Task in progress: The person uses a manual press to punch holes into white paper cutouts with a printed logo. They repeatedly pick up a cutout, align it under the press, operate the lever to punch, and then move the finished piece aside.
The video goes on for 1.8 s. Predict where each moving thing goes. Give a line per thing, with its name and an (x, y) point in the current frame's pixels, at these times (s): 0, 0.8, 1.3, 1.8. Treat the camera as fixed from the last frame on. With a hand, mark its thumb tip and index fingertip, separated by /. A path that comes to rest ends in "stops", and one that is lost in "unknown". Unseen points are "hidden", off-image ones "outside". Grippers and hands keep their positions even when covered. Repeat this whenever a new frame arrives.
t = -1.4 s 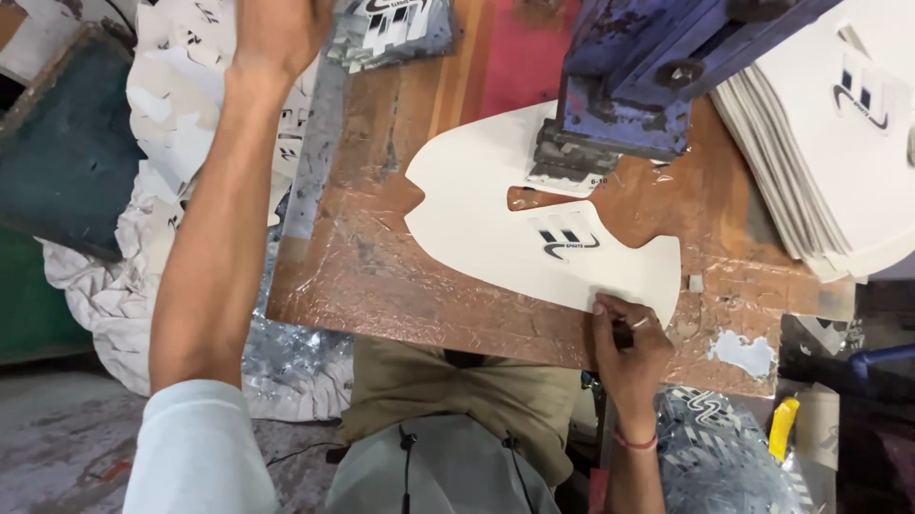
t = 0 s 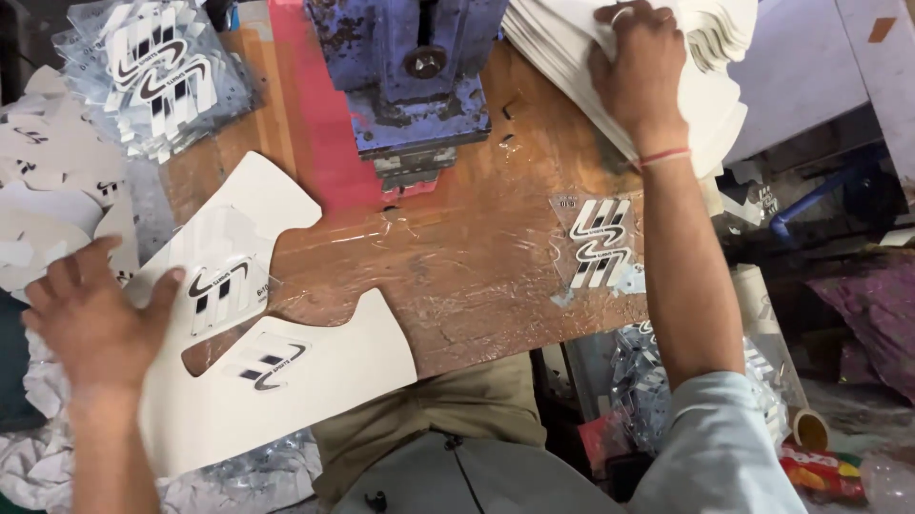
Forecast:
white cutout with printed logo: (214, 364) (174, 339) stops
white cutout with printed logo: (658, 64) (433, 273) (434, 269) (411, 232)
left hand: (183, 275)/(123, 253) (360, 277)/(333, 214) (404, 251)/(334, 179) (388, 202)/(318, 138)
right hand: (610, 35)/(617, 25) (486, 360)/(481, 304) (481, 245)/(504, 184) (477, 164)/(489, 144)

